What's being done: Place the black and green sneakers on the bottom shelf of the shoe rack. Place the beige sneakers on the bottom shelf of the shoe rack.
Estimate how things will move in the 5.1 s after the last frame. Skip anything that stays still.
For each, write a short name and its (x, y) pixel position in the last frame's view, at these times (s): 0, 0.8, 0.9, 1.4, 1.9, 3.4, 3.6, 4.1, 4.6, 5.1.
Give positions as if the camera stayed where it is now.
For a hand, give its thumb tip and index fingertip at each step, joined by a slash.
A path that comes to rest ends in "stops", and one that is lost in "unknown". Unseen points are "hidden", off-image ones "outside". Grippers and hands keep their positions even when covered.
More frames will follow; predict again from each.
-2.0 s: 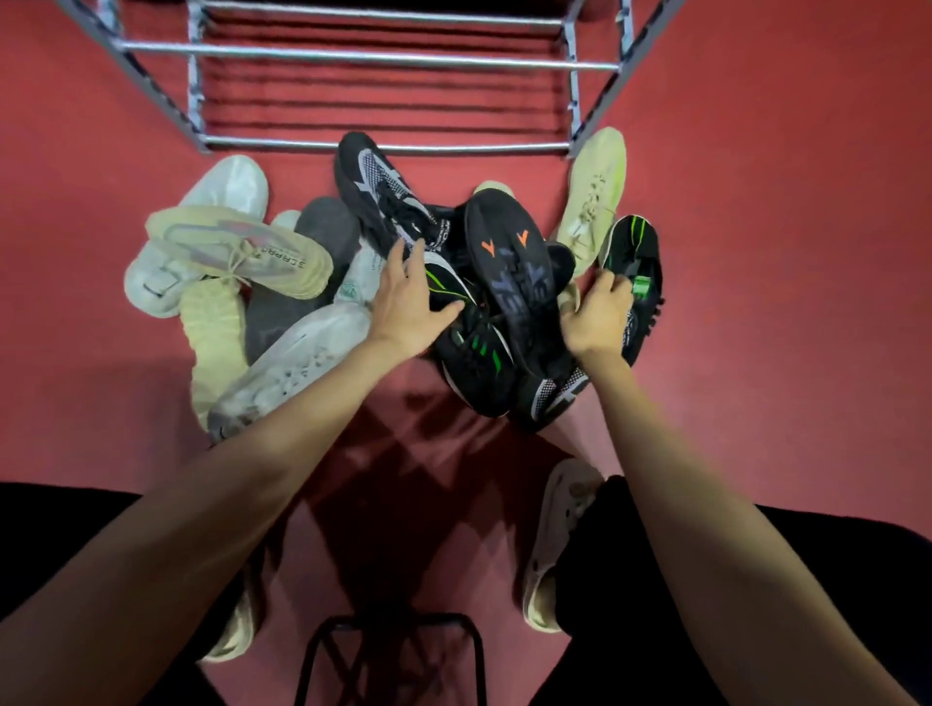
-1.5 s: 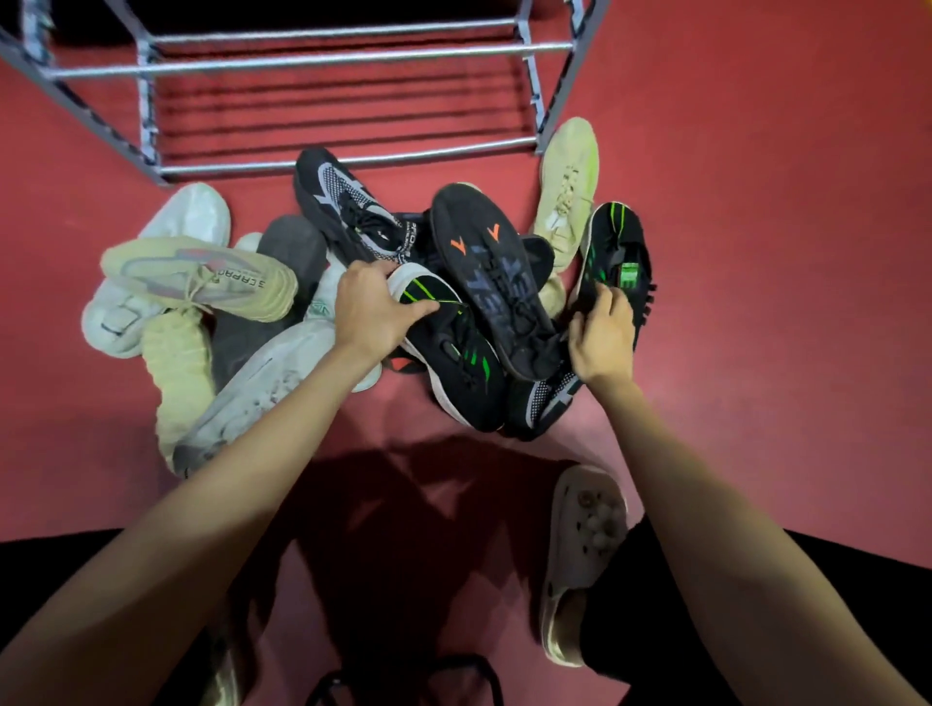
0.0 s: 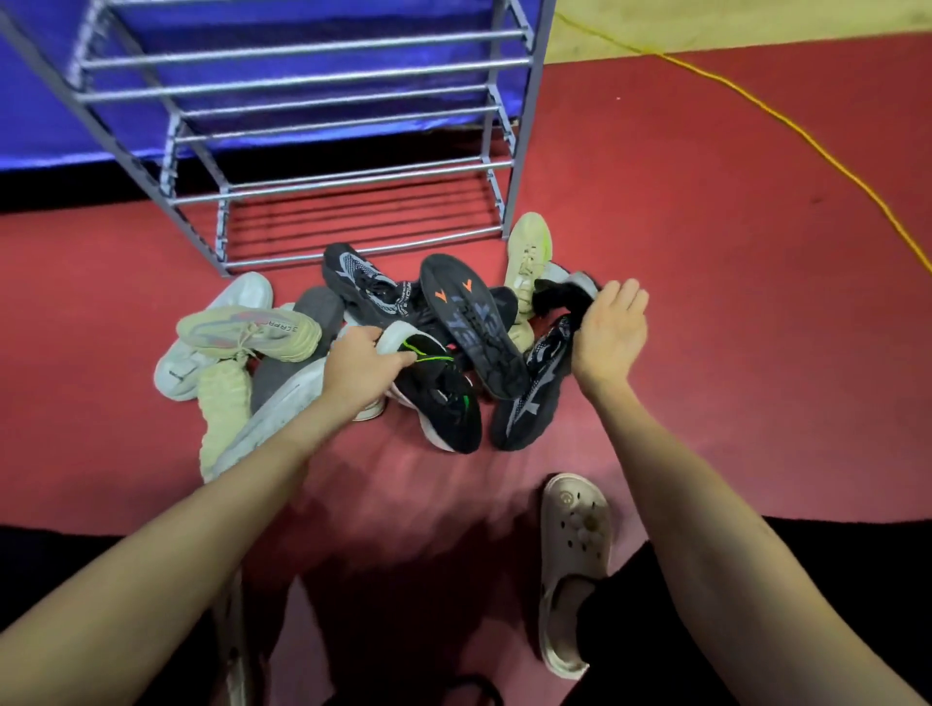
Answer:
black and green sneaker: (434, 387) (252, 341) (256, 330) (301, 364) (309, 361) (201, 262) (219, 245) (243, 220) stops
black and green sneaker: (565, 294) (419, 304) (413, 312) (391, 354) (381, 355) (296, 250) (300, 221) (300, 210) stops
left hand: (411, 353)/(398, 354) (231, 373)/(223, 353) (241, 369)/(231, 358) (295, 408)/(282, 413) (299, 416)/(280, 415) (197, 284)/(201, 289) (218, 269)/(218, 282) (247, 252)/(247, 259) (238, 245)/(241, 256) (213, 297)/(221, 286)
right hand: (614, 315)/(607, 301) (463, 250)/(464, 240) (448, 252)/(449, 241) (383, 294)/(386, 285) (404, 325)/(413, 313) (324, 249)/(329, 255) (318, 229)/(325, 228) (317, 220)/(316, 214) (306, 236)/(316, 222) (287, 284)/(287, 272)

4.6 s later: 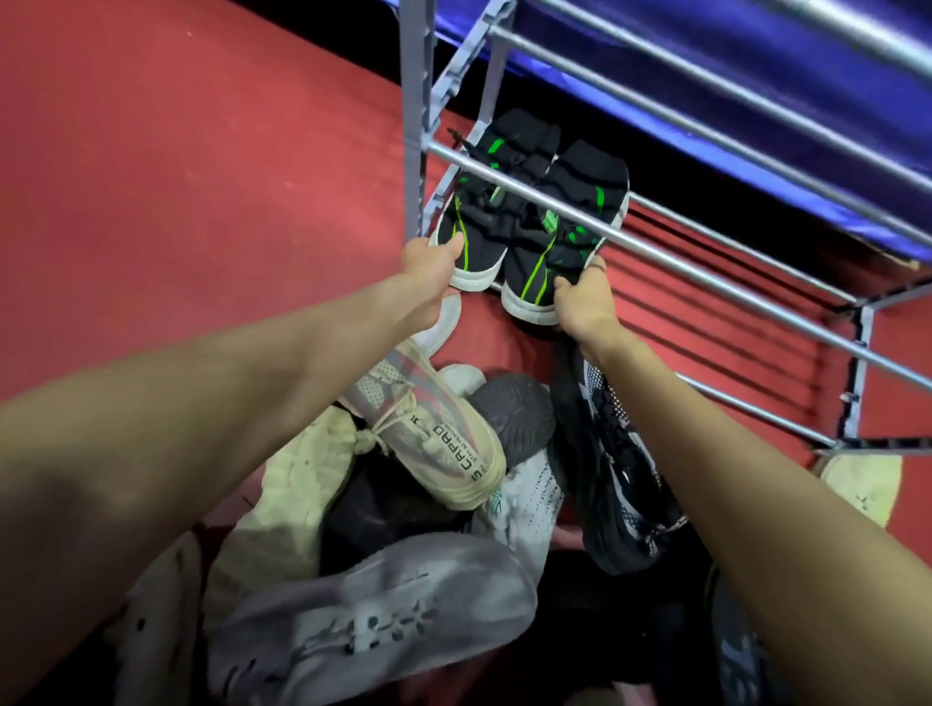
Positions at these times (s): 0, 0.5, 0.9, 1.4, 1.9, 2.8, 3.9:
beige sneaker: (430, 426) (430, 426) (383, 391) (497, 432) (494, 474) (496, 503) outside
beige sneaker: (284, 509) (284, 509) (284, 509) (283, 514) (242, 484) (266, 610) (859, 534)
left hand: (462, 240)/(449, 247) (386, 320)/(405, 299) (292, 417)/(277, 393) (353, 490)/(275, 423) (326, 478)/(235, 312) (262, 568)/(286, 557) (852, 513)/(750, 452)
right hand: (559, 283)/(580, 264) (505, 377)/(513, 346) (416, 498)/(447, 386) (500, 531)/(574, 435) (479, 576)/(570, 478) (554, 553)/(579, 552) outside

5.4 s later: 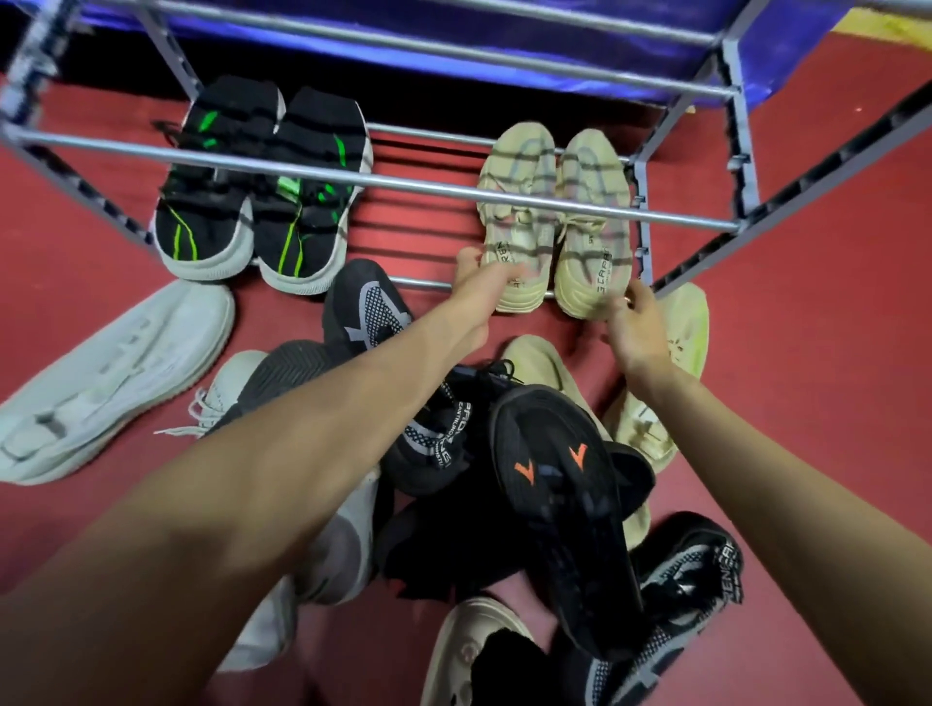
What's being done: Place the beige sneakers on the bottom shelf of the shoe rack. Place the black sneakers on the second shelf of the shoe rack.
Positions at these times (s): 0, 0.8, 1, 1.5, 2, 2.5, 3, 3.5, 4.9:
black sneaker with orange V marks: (565, 512) (562, 504) (556, 489) (574, 529) (511, 496) (454, 456) (448, 436) (449, 460) (648, 525)
black and white sneaker: (393, 357) (393, 357) (393, 357) (393, 357) (393, 357) (393, 357) (393, 357) (393, 357) (382, 378)
black and red sneaker: (284, 381) (284, 381) (284, 381) (284, 381) (284, 381) (280, 416) (261, 416) (197, 510) (259, 484)
white sneaker: (262, 626) (262, 626) (262, 626) (143, 621) (69, 676) outside stops
left hand: (529, 277)/(494, 259) (412, 496)/(440, 495) (389, 531)/(410, 523) (328, 650)/(300, 516) outside/(222, 592) (259, 574)/(228, 508) (210, 539)/(162, 449) (8, 623)/(69, 702) (429, 458)/(393, 452)
right hand: (611, 291)/(622, 283) (551, 570)/(627, 485) (536, 632)/(628, 527) (583, 695)/(643, 568) (503, 641)/(573, 522) (449, 595)/(517, 484) (440, 553)/(508, 467) (440, 549)/(508, 473) (619, 614)/(685, 573)

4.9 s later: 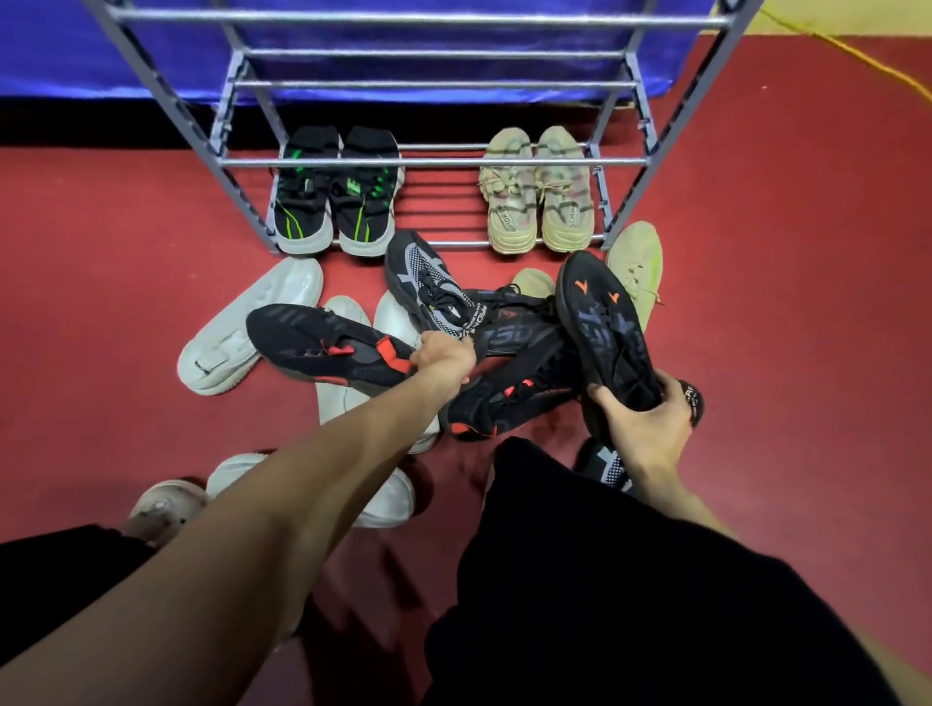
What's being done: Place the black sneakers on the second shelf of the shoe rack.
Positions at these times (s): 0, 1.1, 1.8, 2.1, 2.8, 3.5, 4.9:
black sneaker with orange V marks: (609, 338) (581, 332) (613, 336) (609, 346) (634, 347) (581, 360) (377, 121)
black sneaker with orange V marks: (513, 323) (513, 323) (497, 314) (500, 312) (533, 312) (487, 355) (220, 113)
black and white sneaker: (431, 291) (328, 334) stops
left hand: (468, 335)/(443, 344) (288, 377)/(298, 369) (483, 335)/(481, 332) (467, 328)/(471, 326) (488, 253)/(478, 267) (468, 382)/(469, 383) (226, 167)/(242, 160)
right hand: (594, 383)/(638, 368) (570, 374)/(614, 358) (594, 403)/(643, 371) (617, 392)/(627, 380) (645, 391)/(641, 372) (582, 414)/(589, 402) (409, 149)/(402, 131)

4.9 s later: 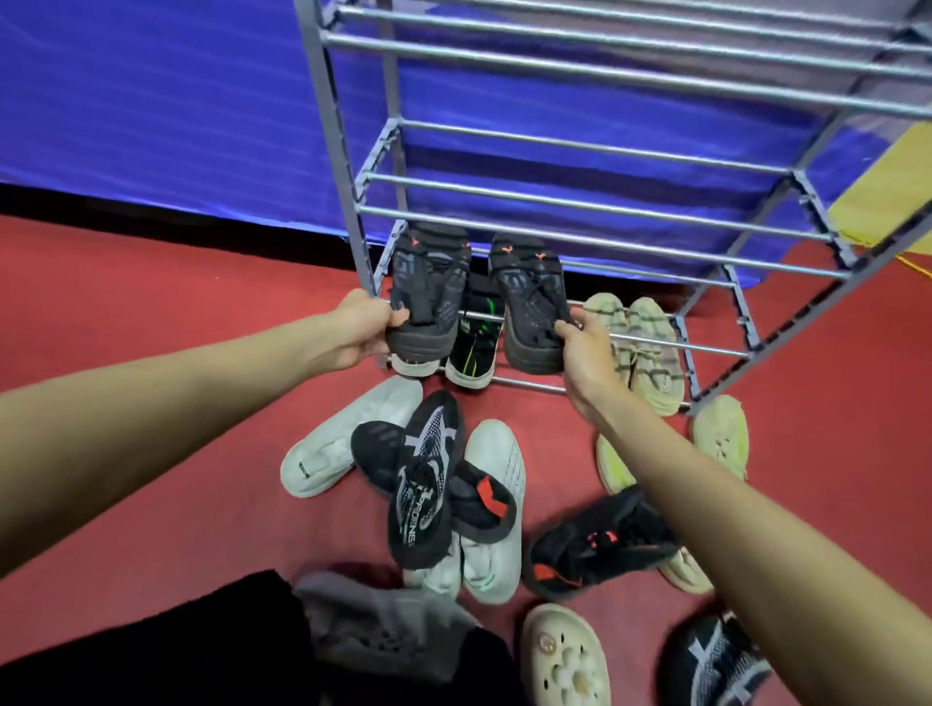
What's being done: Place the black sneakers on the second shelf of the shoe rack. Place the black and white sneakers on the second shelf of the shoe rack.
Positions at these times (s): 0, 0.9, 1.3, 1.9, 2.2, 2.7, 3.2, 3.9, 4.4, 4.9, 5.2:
black sneaker with orange V marks: (530, 303) (480, 266) (482, 287) stops
black sneaker with orange V marks: (427, 294) (425, 255) (422, 272) stops
black and white sneaker: (427, 477) (427, 477) (427, 477) (429, 474) (485, 462) (582, 507) (636, 537) (600, 532) (576, 571) (595, 530) (610, 457)
black and white sneaker: (714, 662) (714, 662) (714, 662) (714, 662) (714, 662) (714, 662) (728, 655) (721, 584) (666, 578) (714, 577) (771, 490)
left hand: (402, 321)/(412, 315) (399, 273)/(391, 271) (390, 353)/(400, 358) (446, 505)/(427, 497) (488, 484)/(476, 487) (585, 534)/(572, 536) (622, 559)/(606, 550) (591, 561)/(572, 540) (564, 593)/(550, 573) (581, 542)/(571, 535) (588, 453)/(601, 465)
right hand: (554, 329)/(547, 312) (485, 283)/(494, 288) (471, 357)/(478, 340) (532, 541)/(537, 519) (643, 552)/(650, 533) (790, 645)/(785, 615) (782, 661)/(732, 583) (704, 604)/(745, 613) (629, 653)/(659, 632) (731, 594)/(741, 599) (780, 509)/(761, 496)

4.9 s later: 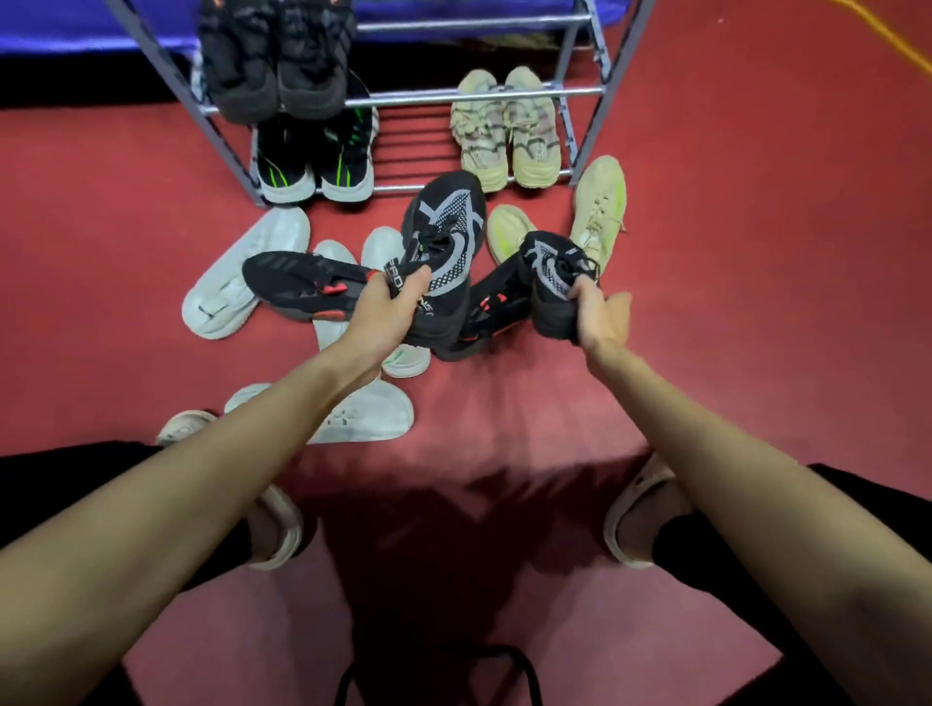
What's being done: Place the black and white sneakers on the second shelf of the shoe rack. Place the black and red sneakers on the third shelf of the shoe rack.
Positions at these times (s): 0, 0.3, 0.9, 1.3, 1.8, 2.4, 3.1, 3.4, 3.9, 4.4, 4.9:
black and white sneaker: (440, 258) (416, 166) (438, 40) (462, 11) (487, 20) (481, 51) stops
black and white sneaker: (558, 282) (568, 167) (550, 20) outside (548, 15) (539, 43) stops
black and red sneaker: (309, 284) (309, 284) (309, 284) (309, 284) (309, 284) (309, 284) (326, 286) (325, 288) (330, 294) (346, 193) outside
black and red sneaker: (495, 303) (495, 303) (495, 303) (495, 303) (495, 303) (495, 303) (506, 294) (502, 292) (515, 277) (558, 164) outside
left hand: (427, 269)/(430, 276) (394, 166)/(423, 188) (442, 59)/(450, 78) (468, 33)/(473, 48) (499, 27)/(483, 58) (404, 184)/(418, 176) (386, 279)/(372, 299) (380, 295)/(370, 301) (340, 324)/(331, 315) (319, 249)/(342, 231) (382, 31)/(415, 20)
right hand: (568, 288)/(589, 301) (583, 188)/(574, 188) (565, 57)/(553, 66) (567, 27)/(559, 48) (567, 47)/(564, 69) (507, 235)/(512, 228) (461, 334)/(484, 346) (448, 330)/(462, 332) (503, 296)/(497, 299) (592, 177)/(581, 182) outside

